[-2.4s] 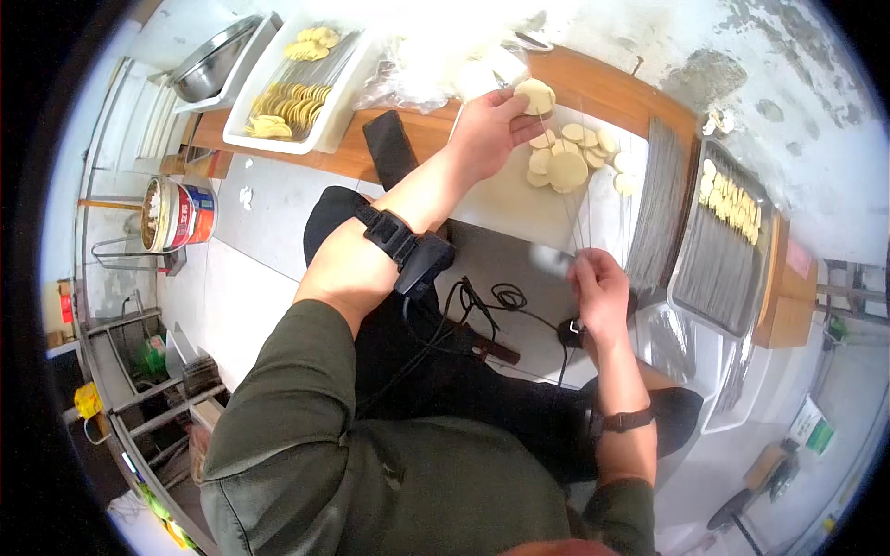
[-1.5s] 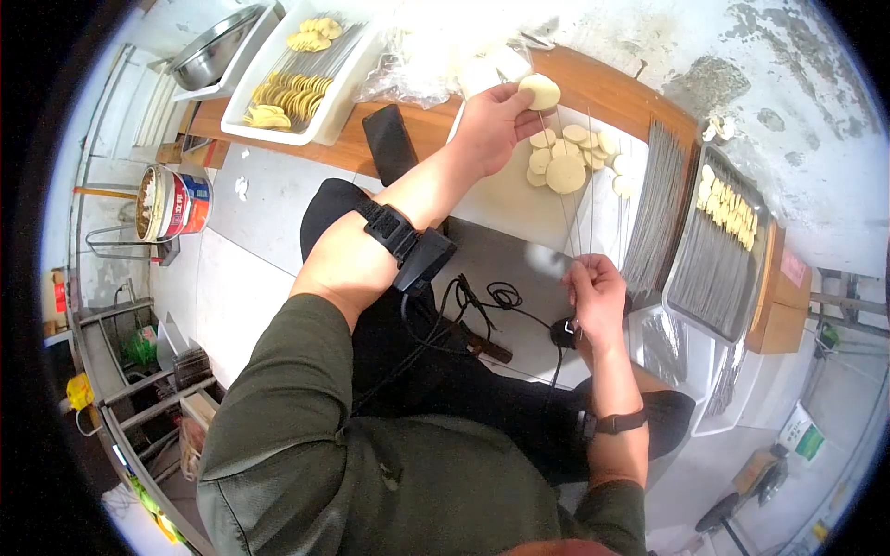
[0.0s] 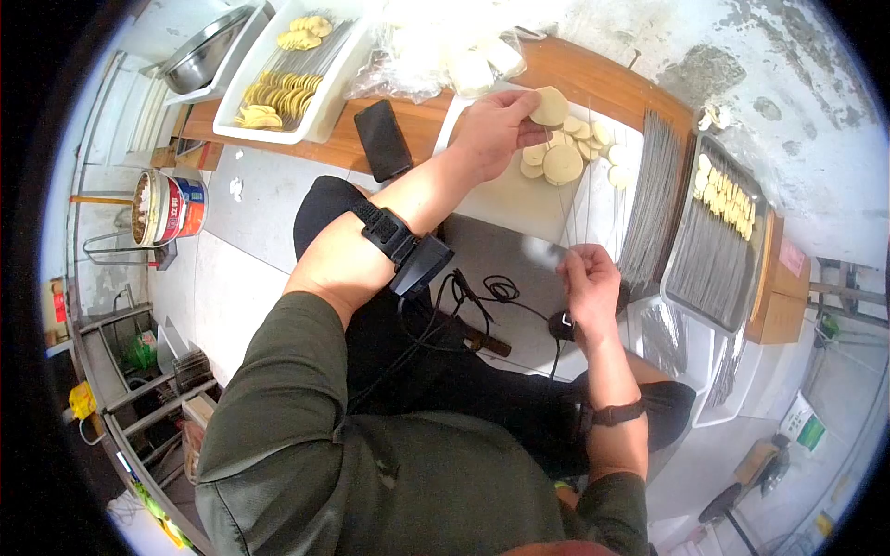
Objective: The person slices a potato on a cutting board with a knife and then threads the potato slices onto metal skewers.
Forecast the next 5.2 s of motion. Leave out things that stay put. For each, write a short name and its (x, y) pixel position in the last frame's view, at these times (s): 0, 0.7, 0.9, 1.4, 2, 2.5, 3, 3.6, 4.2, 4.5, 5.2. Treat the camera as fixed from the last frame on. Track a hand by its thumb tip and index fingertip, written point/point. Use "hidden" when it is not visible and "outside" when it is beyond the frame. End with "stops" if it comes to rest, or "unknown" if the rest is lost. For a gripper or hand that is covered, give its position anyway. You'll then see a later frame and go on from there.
bunch of thin metal skewers: (574, 204) (573, 196) (572, 195) (571, 192) (573, 190) (568, 187) (560, 177) (551, 184) stops
round potato slice: (548, 106) (557, 120) (556, 121) (556, 126) (560, 121) (548, 116) (514, 76) (496, 56) (489, 50) (490, 50) (497, 54)
large round potato slice: (562, 164) (563, 154) (563, 153) (564, 160) (570, 159) (560, 154) (528, 115) (510, 89) (502, 80) (503, 80) (510, 86)
left hand: (531, 90)/(544, 96) (548, 105)/(558, 111) (546, 104)/(556, 111) (547, 112)/(554, 118) (562, 145)/(568, 130) (555, 123)/(566, 126) (524, 88)/(534, 88) (511, 67)/(520, 65) (506, 63)/(513, 57) (506, 61)/(513, 58) (519, 73)/(519, 65)
right hand: (570, 249)/(567, 251) (566, 240)/(564, 244) (566, 236)/(563, 239) (564, 230)/(561, 233) (565, 227)/(561, 231) (559, 225)/(555, 226) (566, 242)/(572, 227) (570, 257)/(572, 247) (568, 261)/(569, 251) stops

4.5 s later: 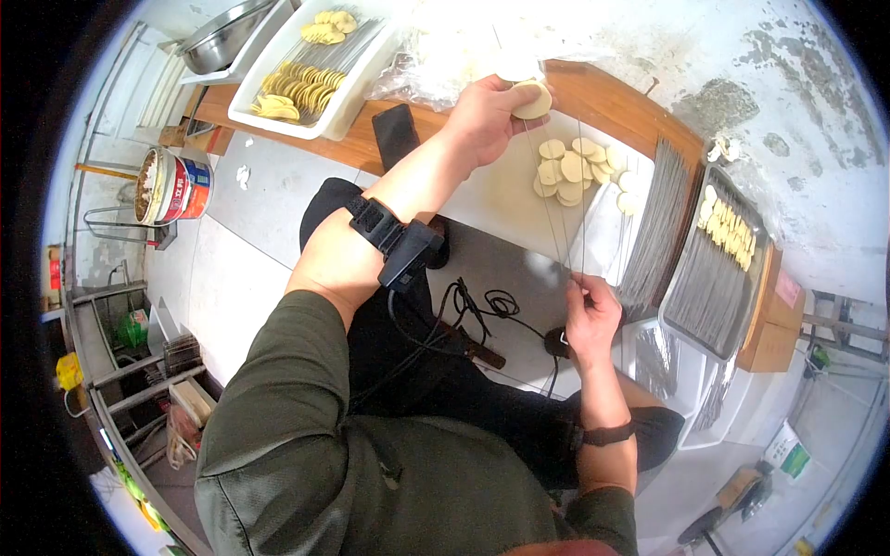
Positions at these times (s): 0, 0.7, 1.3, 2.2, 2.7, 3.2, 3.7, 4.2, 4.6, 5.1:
round potato slice: (519, 68) (525, 72) (528, 76) (533, 84) (538, 93) (537, 91) (547, 101) (545, 107) (534, 102) (536, 109)
large round potato slice: (530, 100) (536, 107) (540, 110) (546, 124) (551, 132) (547, 132) (555, 142) (554, 147) stops
left hand: (535, 82)/(541, 79) (546, 95)/(546, 87) (548, 98)/(550, 90) (547, 100)/(557, 101) (553, 108)/(563, 111) (543, 93)/(558, 100) (556, 108)/(569, 111) (553, 103)/(566, 108) (534, 80)/(549, 84) (536, 87)/(551, 92)

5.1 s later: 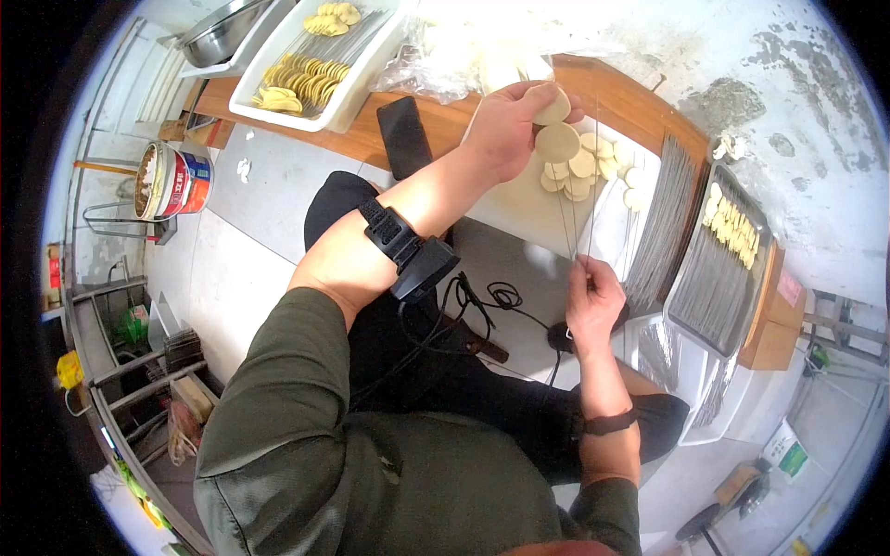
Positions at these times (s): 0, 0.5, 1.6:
bunch of thin metal skewers: (574, 202) (575, 203) (636, 220)
round potato slice: (548, 104) (558, 116) (648, 170)
large round potato slice: (558, 143) (563, 155) (643, 192)
left hand: (549, 81)/(563, 87) (559, 94)/(574, 103) (554, 164)/(542, 156)
right hand: (578, 261)/(581, 254) (578, 258)/(581, 252) (635, 241)/(628, 236)

